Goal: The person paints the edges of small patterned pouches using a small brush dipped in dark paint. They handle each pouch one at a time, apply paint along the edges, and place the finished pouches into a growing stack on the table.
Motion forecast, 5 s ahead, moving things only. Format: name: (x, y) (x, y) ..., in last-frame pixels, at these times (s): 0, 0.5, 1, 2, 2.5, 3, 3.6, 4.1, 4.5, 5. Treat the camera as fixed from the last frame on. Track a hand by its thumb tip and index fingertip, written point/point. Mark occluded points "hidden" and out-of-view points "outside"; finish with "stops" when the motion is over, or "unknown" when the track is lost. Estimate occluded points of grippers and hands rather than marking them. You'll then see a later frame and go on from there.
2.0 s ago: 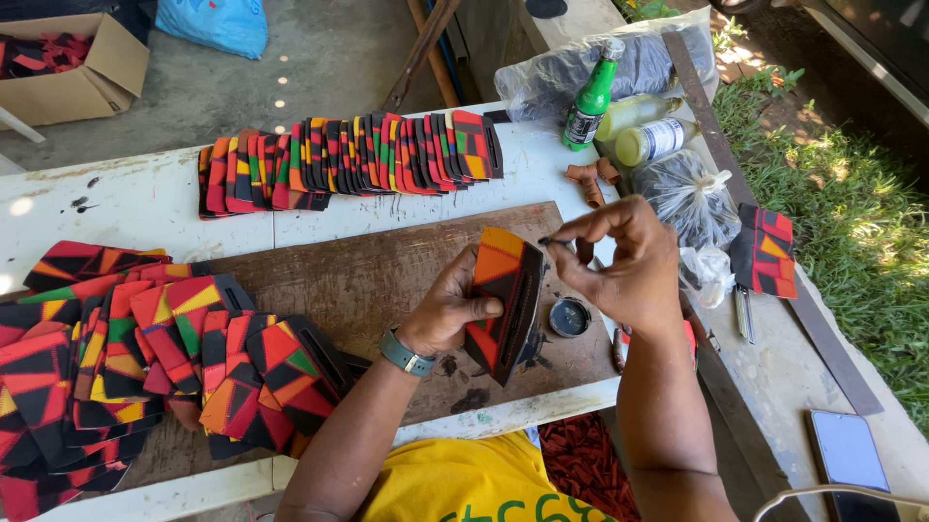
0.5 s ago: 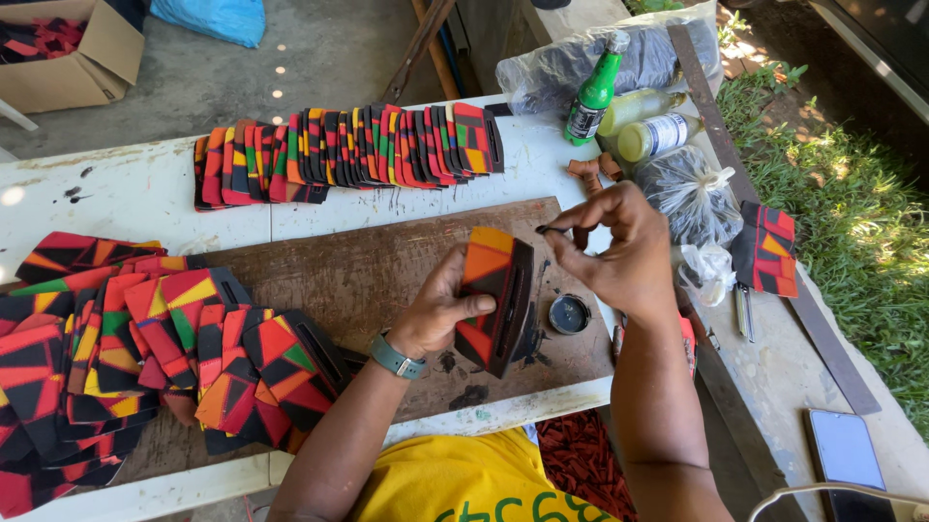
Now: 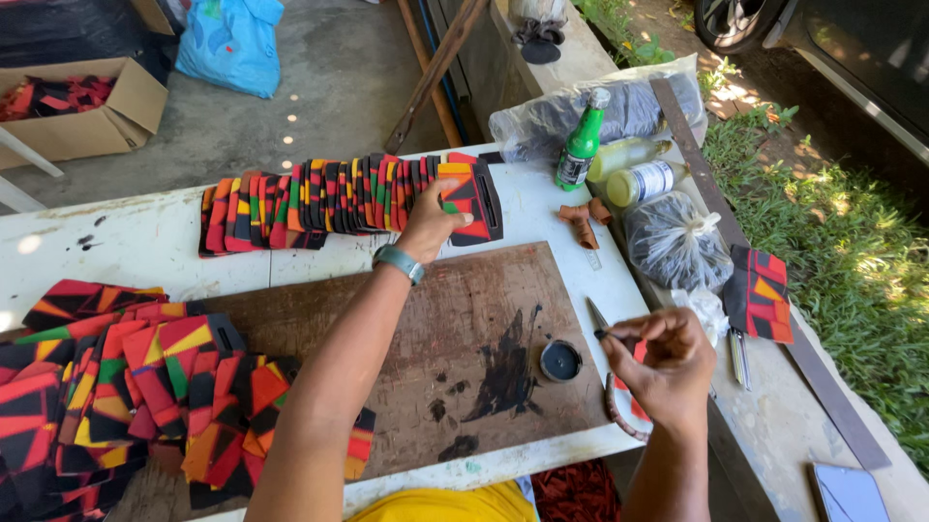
small dark paint brush: (605, 335) (610, 349) (578, 350) (555, 346) (553, 338) (564, 339) (581, 339) (570, 364) (568, 347) (577, 315)
patterned pouch with orange end: (470, 200) (483, 180) (473, 186) stops
patterned pouch with green patch: (273, 389) (273, 389) (273, 389) (273, 389) (273, 389) (344, 364) (496, 289) (535, 284) (536, 306) (534, 346)
left hand: (469, 217)/(459, 181) (482, 191)/(476, 162) (403, 301)/(382, 263) (336, 437)/(287, 363) (331, 383)/(278, 328) (332, 344)/(318, 307) (493, 279)/(496, 250) (530, 274)/(534, 245) (532, 291)/(541, 260) (529, 334)/(549, 298)
right hand: (611, 342)/(647, 332) (616, 358)/(651, 348) (584, 359)/(611, 343) (560, 350)/(579, 324) (555, 352)/(555, 330) (558, 341)/(555, 329) (589, 347)/(626, 336) (572, 369)/(608, 363) (571, 352)/(607, 347) (582, 321)/(619, 310)

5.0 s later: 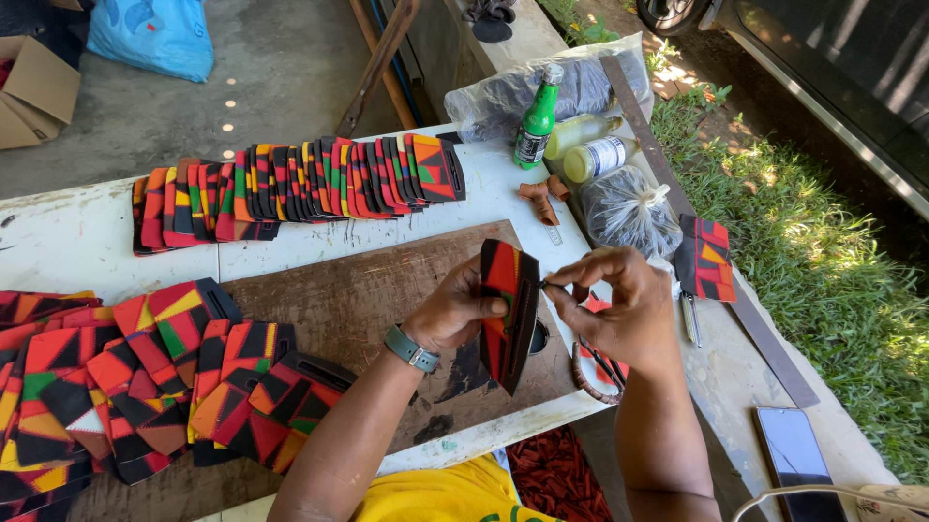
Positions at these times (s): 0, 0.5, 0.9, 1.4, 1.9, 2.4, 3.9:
small dark paint brush: (546, 284) (529, 284) (531, 339) (535, 324) (542, 271) (520, 340) (556, 323)
patterned pouch with green patch: (508, 313) (482, 256) (475, 251) (496, 284) (500, 328) (472, 263) (462, 170)
left hand: (501, 307)/(518, 272) (482, 248)/(480, 218) (473, 244)/(472, 207) (493, 275)/(499, 230) (495, 321)/(510, 275) (471, 256)/(472, 224) (451, 181)/(433, 149)
right hand: (552, 290)/(586, 276) (535, 288)/(570, 277) (535, 346)/(568, 338) (537, 334)/(576, 331) (554, 278)/(593, 265) (526, 346)/(560, 343) (558, 329)/(573, 317)

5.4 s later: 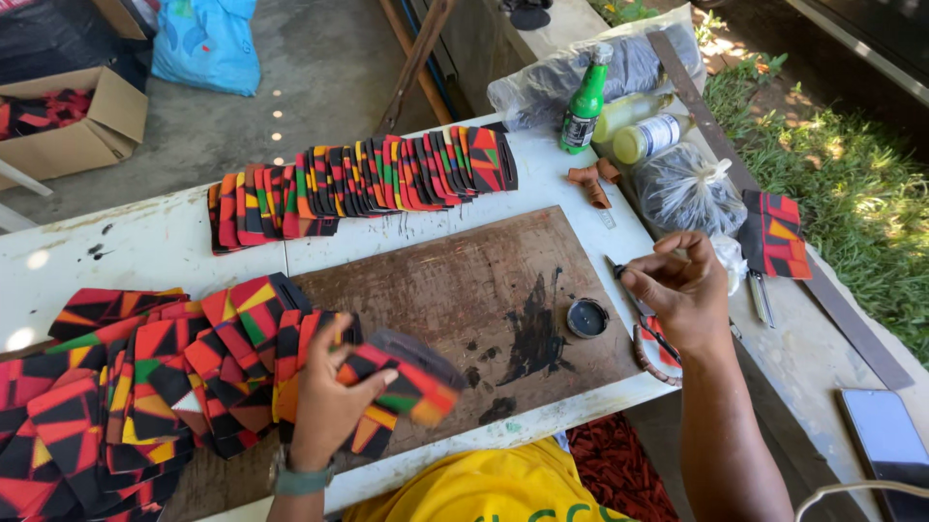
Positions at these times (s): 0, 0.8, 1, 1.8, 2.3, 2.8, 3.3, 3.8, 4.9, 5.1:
small dark paint brush: (620, 270) (546, 300) (542, 310) (546, 316) (544, 274) (542, 346) (544, 359) (550, 333) (545, 278) (545, 286)
patterned pouch with orange corner: (404, 378) (498, 287) (495, 279) (507, 318) (496, 308) (490, 271) (486, 268) (513, 306) (510, 335) (508, 313)
left hand: (390, 372)/(353, 324) (500, 266)/(502, 246) (498, 258)/(498, 237) (509, 298)/(514, 265) (499, 283)/(504, 251) (490, 252)/(487, 219) (487, 247)/(481, 215) (512, 281)/(512, 245) (513, 306)/(517, 269) (510, 281)/(510, 243)
right hand: (629, 274)/(661, 248) (557, 307)/(595, 282) (549, 319)/(582, 299) (550, 325)/(590, 307) (554, 279)/(590, 258) (548, 353)/(577, 344) (552, 364)/(580, 352) (554, 341)/(594, 330) (553, 286)/(589, 260) (548, 295)/(585, 272)

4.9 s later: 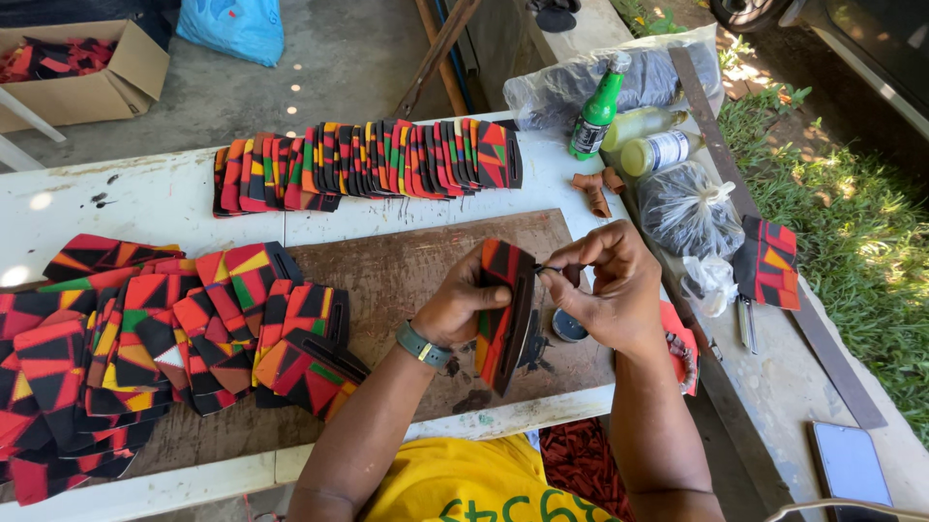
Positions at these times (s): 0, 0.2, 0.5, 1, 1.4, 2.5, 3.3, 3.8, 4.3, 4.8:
small dark paint brush: (543, 268) (542, 275) (527, 313) (526, 339) (526, 332) (531, 319) (568, 283) (562, 292) (555, 302) (537, 346)
patterned pouch with orange corner: (504, 315) (505, 293) (497, 262) (491, 258) (495, 262) (491, 252) (473, 272) (478, 290) (516, 269) (502, 258)
left hand: (507, 293)/(515, 258) (508, 267)/(513, 231) (500, 237)/(502, 204) (491, 233)/(492, 198) (499, 238)/(500, 205) (494, 228)/(493, 195) (470, 250)/(457, 208) (471, 274)/(469, 242) (508, 256)/(507, 216) (499, 245)/(493, 203)
right hand: (549, 277)/(589, 256) (544, 285)/(584, 267) (530, 319)/(563, 311) (529, 346)/(565, 341) (530, 338)/(568, 328) (535, 329)/(573, 323) (575, 290)/(605, 277) (576, 308)/(579, 293) (565, 312)/(601, 299) (540, 350)/(575, 345)

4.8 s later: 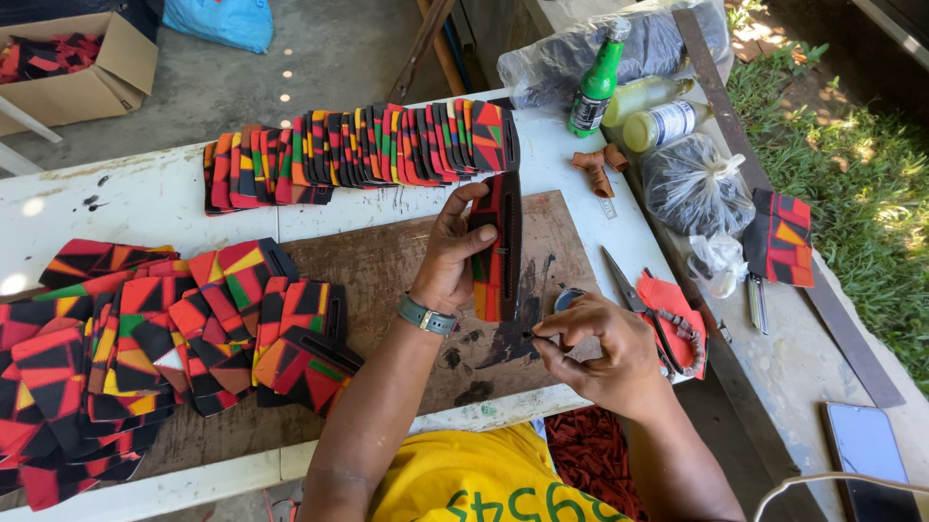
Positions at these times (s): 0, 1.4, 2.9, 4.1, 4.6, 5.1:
small dark paint brush: (533, 336) (625, 342) (578, 282) (606, 255) (571, 265) (576, 272)
patterned pouch with orange corner: (495, 246) (500, 155) (503, 123) stops
patterned pouch with orange and yellow patches: (309, 370) (309, 370) (321, 364) (523, 203) (539, 203) (528, 202)
left hand: (493, 232)/(486, 189) (499, 161)/(488, 125) (340, 367)/(270, 324) (515, 196)/(511, 142) (533, 194)/(515, 130) (524, 191)/(507, 134)
right hand: (537, 339)/(571, 335) (630, 341)/(645, 324) (584, 289)/(590, 260) (616, 269)/(654, 246) (577, 277)/(618, 261) (581, 283)/(621, 262)

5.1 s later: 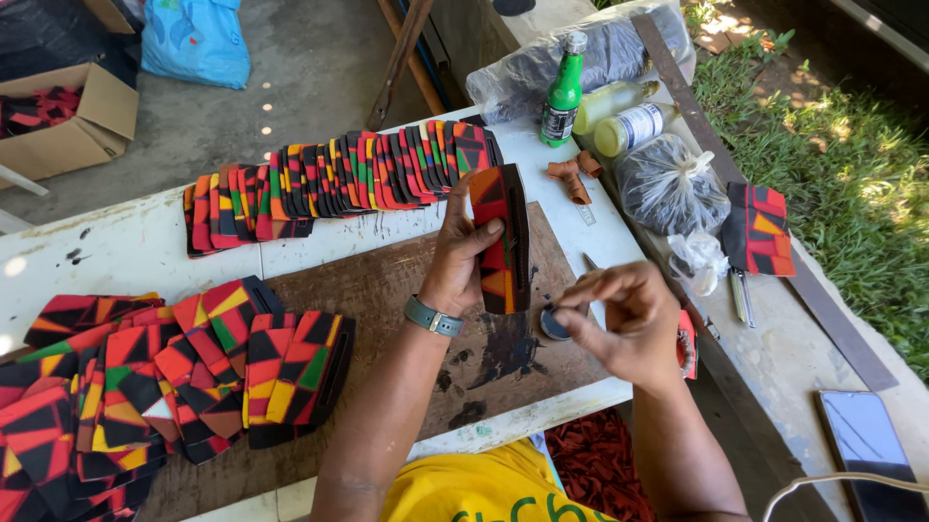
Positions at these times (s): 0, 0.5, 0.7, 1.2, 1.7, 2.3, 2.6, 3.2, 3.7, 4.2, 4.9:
small dark paint brush: (555, 306) (538, 297) (545, 314) (544, 296) (556, 253) (533, 269) (529, 287) (531, 323) (530, 292) (538, 258) (541, 245)
patterned pouch with orange and yellow patches: (501, 239) (505, 241) (502, 240) (512, 269) (511, 309) (494, 270) (491, 256) (490, 254) (493, 287) (493, 308) (495, 311)
left hand: (499, 227)/(478, 170) (502, 226)/(484, 177) (498, 226)/(476, 175) (511, 251)/(494, 188) (512, 296)/(510, 224) (494, 248)/(478, 191) (491, 236)/(471, 183) (488, 236)/(464, 178) (494, 269)/(479, 202) (496, 293)/(492, 221) (498, 298)/(496, 224)
right hand: (561, 316)/(598, 293) (547, 304)/(580, 281) (554, 325)/(590, 302) (551, 305)/(586, 286) (568, 256)/(603, 238) (541, 276)/(572, 255) (535, 295)/(562, 273) (537, 332)/(565, 314) (536, 300)/(569, 279) (544, 259)/(582, 237) (547, 255)/(587, 234)

